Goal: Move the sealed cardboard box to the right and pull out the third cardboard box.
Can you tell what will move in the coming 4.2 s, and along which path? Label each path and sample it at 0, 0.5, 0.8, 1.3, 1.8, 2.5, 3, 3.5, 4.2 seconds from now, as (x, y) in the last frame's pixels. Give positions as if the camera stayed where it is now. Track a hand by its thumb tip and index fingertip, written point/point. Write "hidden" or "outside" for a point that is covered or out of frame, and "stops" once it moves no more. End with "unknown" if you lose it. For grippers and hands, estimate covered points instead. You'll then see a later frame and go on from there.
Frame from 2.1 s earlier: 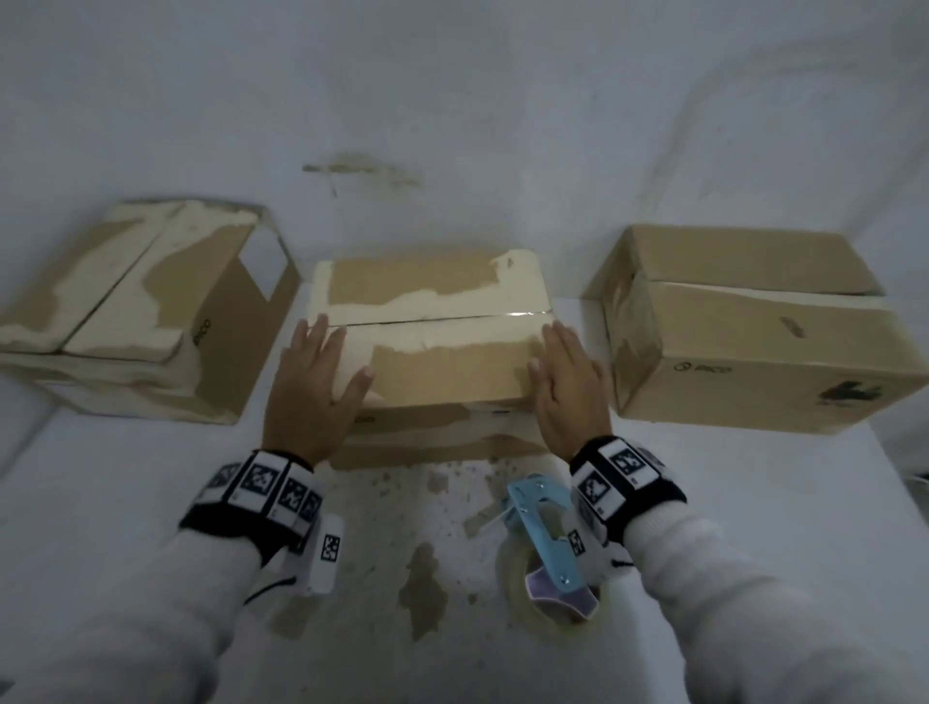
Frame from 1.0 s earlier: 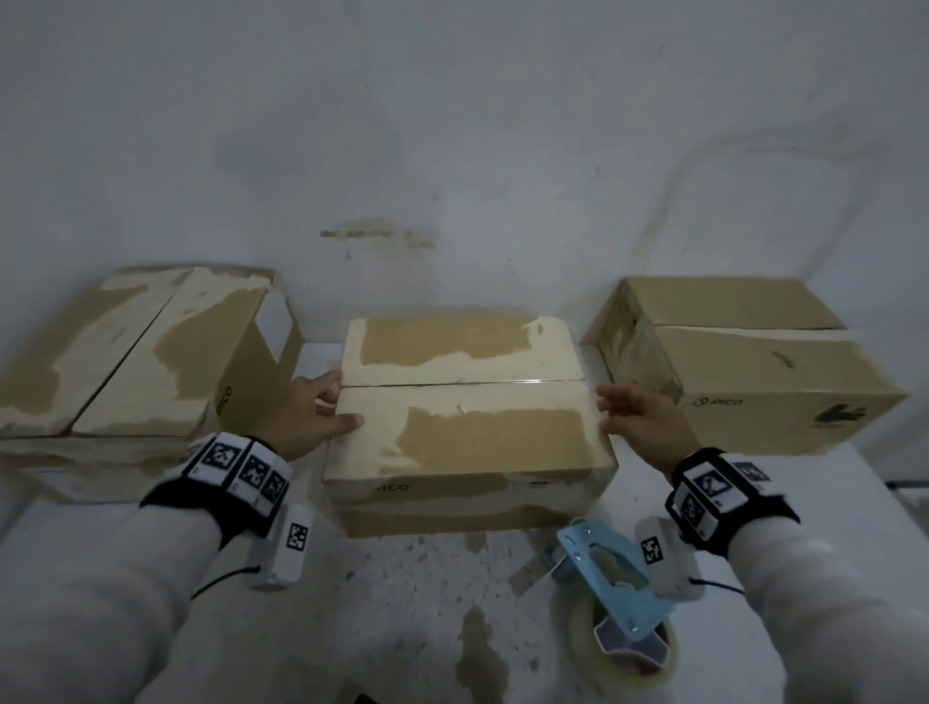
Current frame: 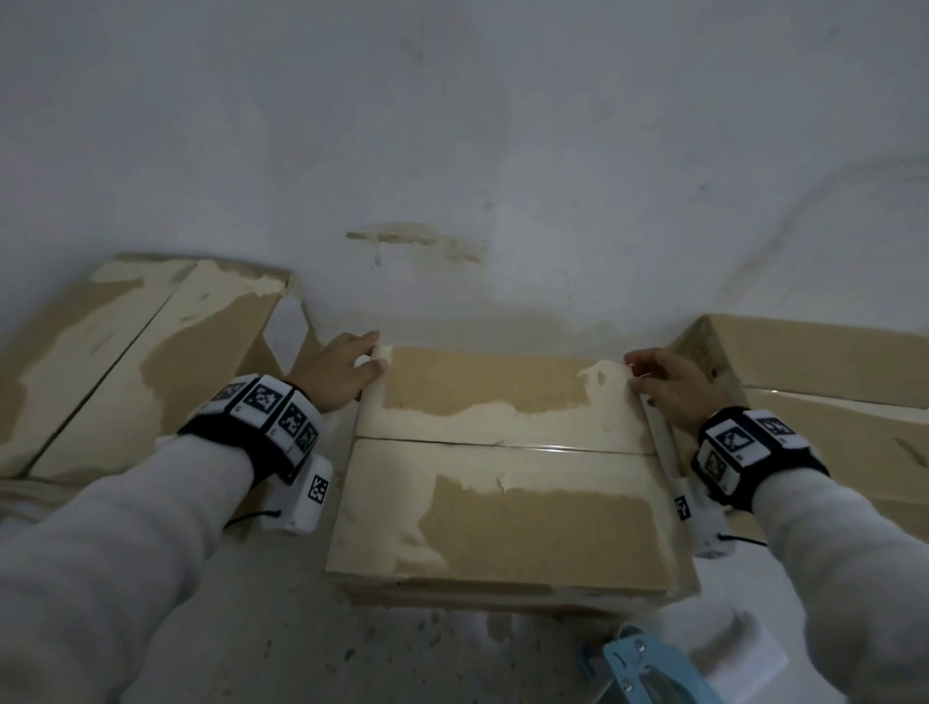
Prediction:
left hand: (383, 359)/(377, 331) (380, 357)/(388, 346) (382, 360)/(387, 360) (398, 380)/(395, 365) (396, 404)/(386, 369) (401, 414)/(362, 372) (393, 411)/(384, 371) (382, 482)/(370, 435) (336, 494)/(319, 529)
right hand: (637, 385)/(627, 362) (633, 379)/(607, 367) (632, 382)/(626, 363) (625, 391)/(617, 375) (625, 439)/(634, 404) (613, 436)/(630, 404) (631, 439)/(639, 408) (620, 544)/(633, 478) (665, 545)/(690, 566)

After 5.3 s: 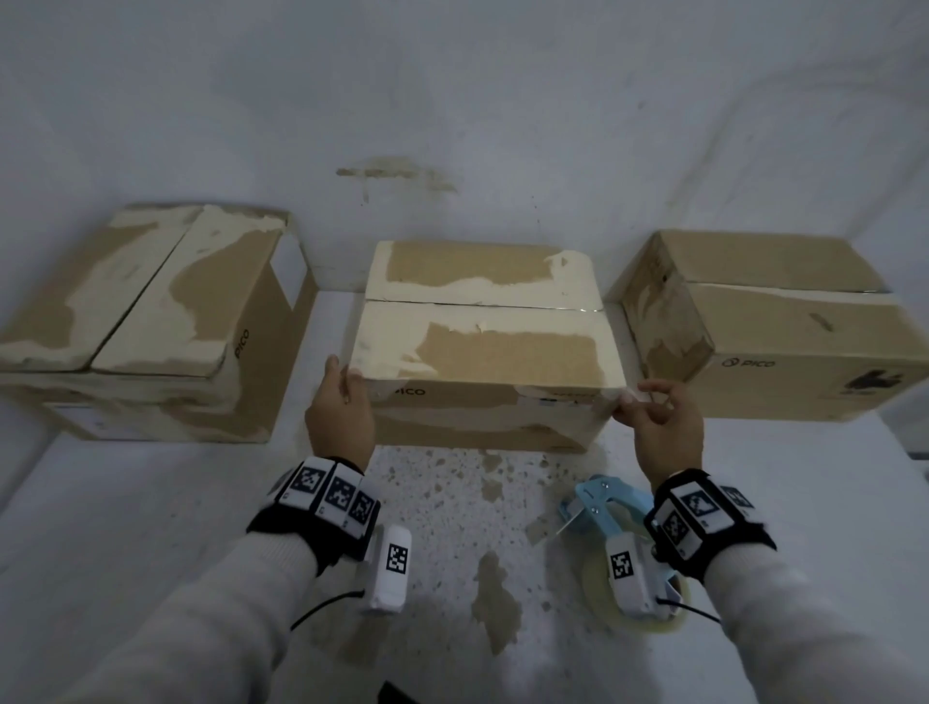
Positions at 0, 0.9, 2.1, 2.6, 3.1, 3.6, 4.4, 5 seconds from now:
sealed cardboard box with torn patches: (486, 344) (486, 344) (486, 344) (486, 344) (494, 340) (558, 313) (582, 314) (582, 314)
worn cardboard box with white labels: (164, 324) (164, 324) (164, 324) (164, 324) (164, 324) (164, 324) (164, 324) (188, 325)
left hand: (349, 367)/(332, 350) (368, 360)/(349, 342) (477, 330)/(448, 285) (447, 345)/(418, 299) (460, 412)/(439, 305) (534, 366)/(509, 273) (491, 353)/(473, 294) (191, 397)/(163, 302)
right hand: (625, 397)/(632, 393) (625, 391)/(633, 369) (510, 332)/(520, 290) (521, 345)/(550, 305) (526, 412)/(530, 321) (591, 363)/(601, 295) (540, 356)/(535, 305) (204, 399)/(194, 331)

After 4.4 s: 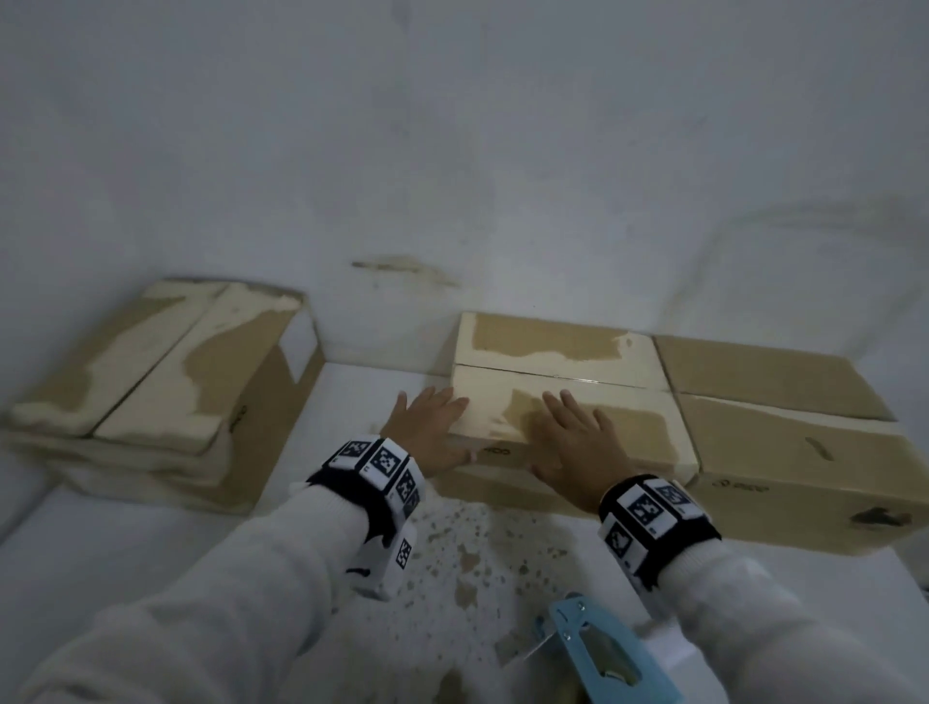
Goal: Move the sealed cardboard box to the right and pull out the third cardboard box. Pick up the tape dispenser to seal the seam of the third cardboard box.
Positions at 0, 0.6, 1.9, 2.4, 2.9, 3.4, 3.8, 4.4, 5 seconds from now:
worn cardboard box with white labels: (181, 392) (176, 390) (265, 477) (304, 498) (308, 504) (333, 547) stops
light blue tape dispenser: (610, 656) (610, 656) (610, 656) (595, 676) (571, 614) (485, 481) (292, 419) (229, 370) (243, 388)
left hand: (469, 454)/(459, 391) (175, 473)/(168, 378) (363, 555)/(349, 488) (409, 598)/(396, 526) (414, 591)/(392, 528) (321, 409)/(384, 481) (255, 396)/(296, 460) (212, 368)/(212, 343) (209, 384)/(226, 383)
right hand: (517, 462)/(517, 408) (184, 479)/(189, 410) (548, 562)/(521, 537) outside/(634, 645) (632, 684)/(621, 638) (537, 563)/(475, 529) (333, 498)/(329, 479) (236, 451)/(257, 460) (246, 457)/(274, 465)

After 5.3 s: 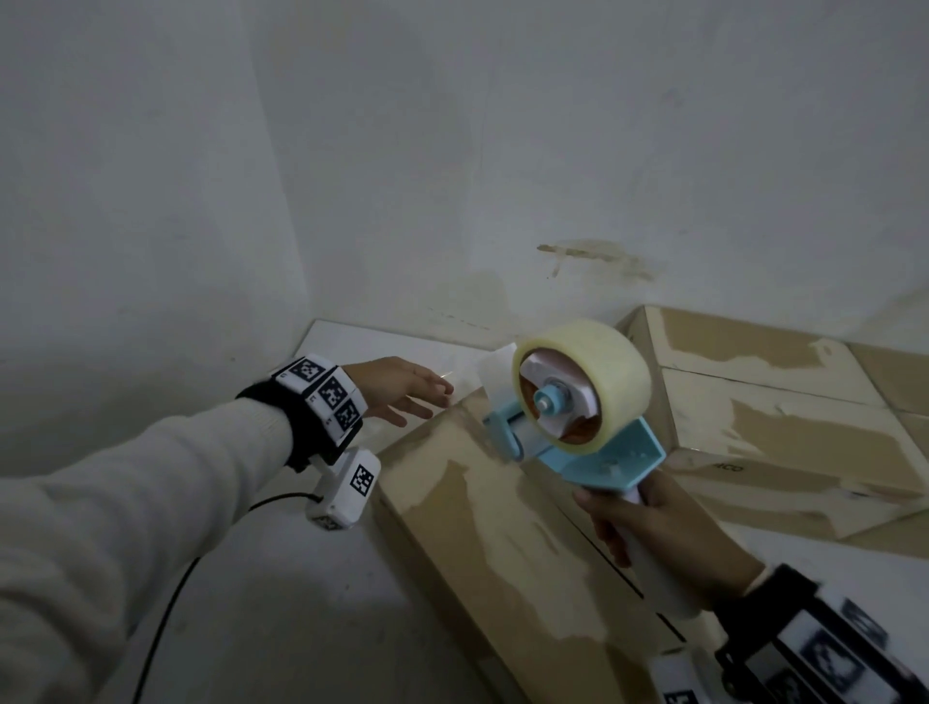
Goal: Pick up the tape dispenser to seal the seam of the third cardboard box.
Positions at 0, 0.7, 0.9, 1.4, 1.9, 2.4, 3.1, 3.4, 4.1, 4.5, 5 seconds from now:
worn cardboard box with white labels: (530, 552) (530, 552) (530, 552) (530, 552) (530, 552) (458, 476) (468, 473) (468, 470) (485, 461) (489, 456) (499, 457)
light blue tape dispenser: (575, 421) (570, 431) (563, 431) (569, 442) (708, 562) (585, 450) (689, 536) (696, 543) (753, 575) (779, 592) (748, 588)
left hand: (443, 393)/(453, 395) (476, 414)/(468, 390) (463, 428)/(458, 389) (468, 435)/(469, 403) (471, 431)/(475, 401) (573, 564)/(478, 445) (597, 585)/(499, 476) (590, 594)/(577, 474) (580, 563)/(590, 474) (579, 556)/(607, 496) (616, 524)/(584, 461)
right hand: (578, 494)/(587, 503) (570, 493)/(581, 511) (567, 496)/(576, 505) (578, 507)/(582, 520) (696, 644)/(717, 690) (587, 507)/(595, 531) (696, 601)/(691, 582) (702, 618)/(697, 604) (737, 648)/(753, 637) (761, 665)/(776, 649) (736, 666)/(739, 638)

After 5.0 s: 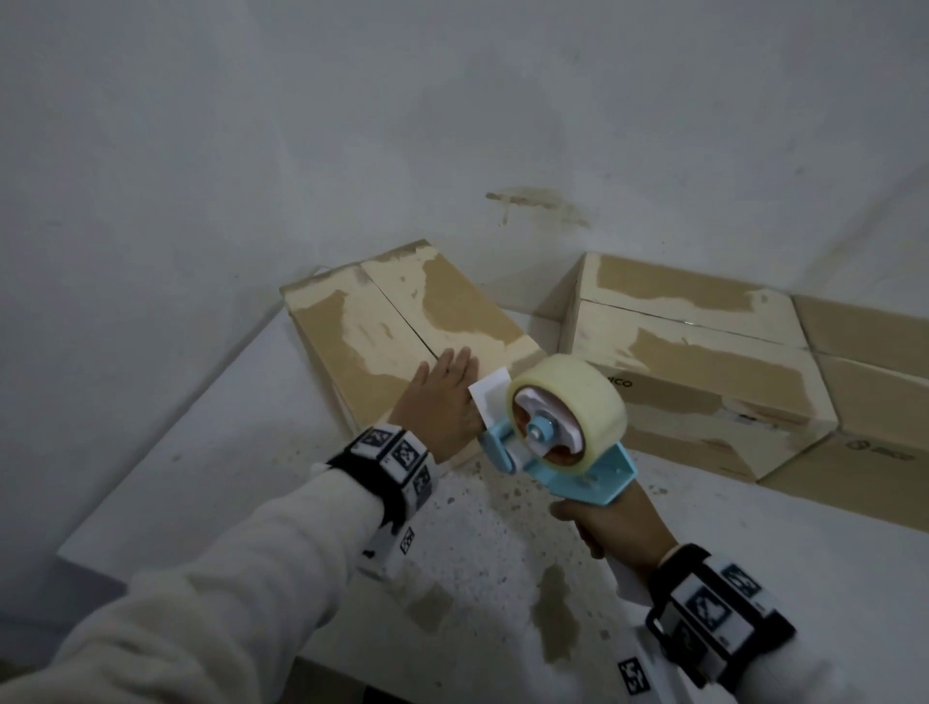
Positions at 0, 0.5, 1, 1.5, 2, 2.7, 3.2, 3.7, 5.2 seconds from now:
worn cardboard box with white labels: (409, 351) (411, 348) (407, 347) (409, 351) (402, 350) (386, 349) stops
light blue tape dispenser: (559, 438) (540, 437) (540, 433) (538, 446) (586, 395) (470, 310) (421, 317) (401, 339) (342, 341)
left hand: (485, 401)/(474, 356) (471, 399)/(461, 351) (468, 393)/(460, 347) (478, 403)/(456, 349) (466, 418)/(443, 352) (341, 304)/(362, 319) (316, 300)/(350, 335) (316, 335)/(330, 335) (239, 346)/(236, 354)
right hand: (555, 511)/(562, 490) (538, 507)/(545, 495) (551, 503)/(558, 488) (544, 514)/(557, 505) (579, 468)/(592, 462) (457, 389)/(466, 391) (414, 394)/(423, 395) (406, 407)/(415, 407) (364, 400)/(362, 390)

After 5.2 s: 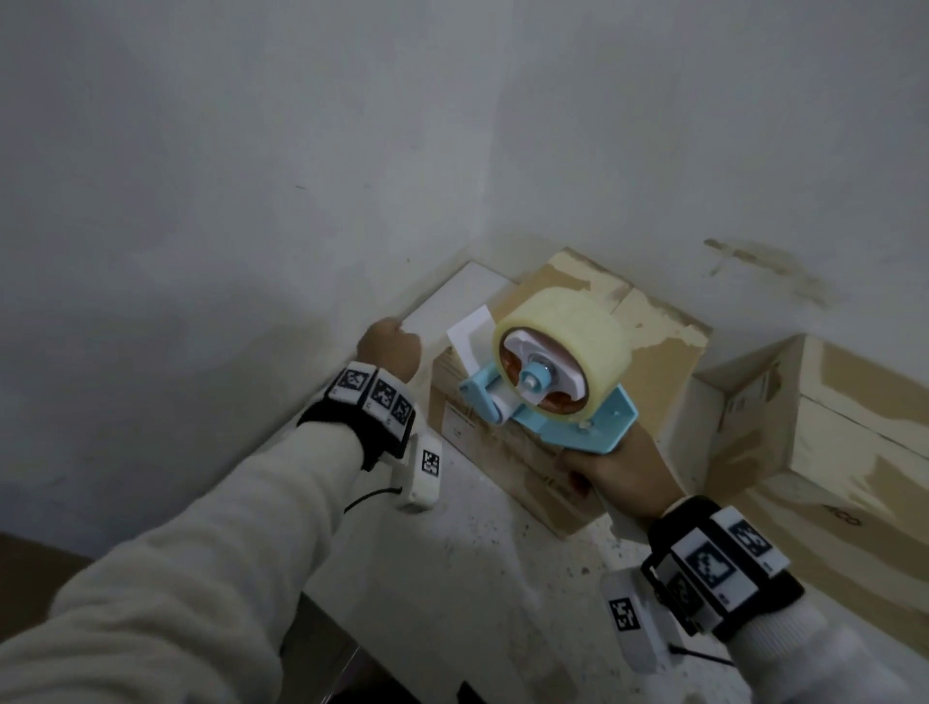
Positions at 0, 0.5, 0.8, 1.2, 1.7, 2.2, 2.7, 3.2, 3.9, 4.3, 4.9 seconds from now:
worn cardboard box with white labels: (569, 395) (569, 395) (569, 395) (569, 395) (569, 395) (569, 395) (569, 395) (569, 395) (594, 392) (549, 403) (559, 413)
light blue tape dispenser: (555, 385) (548, 383) (672, 459) (710, 500) (763, 532) (769, 550) (773, 561) (713, 538) (751, 548) (785, 486) (847, 405)
left hand: (419, 345)/(407, 348) (461, 383)/(462, 338) (475, 362)/(458, 328) (520, 380)/(509, 327) (611, 468)/(563, 377) (638, 482)/(607, 394) (631, 488)/(613, 421) (620, 487)/(609, 418) (616, 515)/(601, 470) (496, 475)/(521, 417) (587, 483)/(598, 450)
right hand: (562, 457)/(569, 449) (572, 460)/(576, 455) (688, 550)/(705, 553) (721, 591)/(738, 594) (775, 623)/(800, 627) (775, 637)/(798, 636) (780, 655)/(800, 656) (724, 638)/(729, 623) (728, 627)/(772, 659) (748, 566)/(779, 586) (781, 486)/(813, 506)

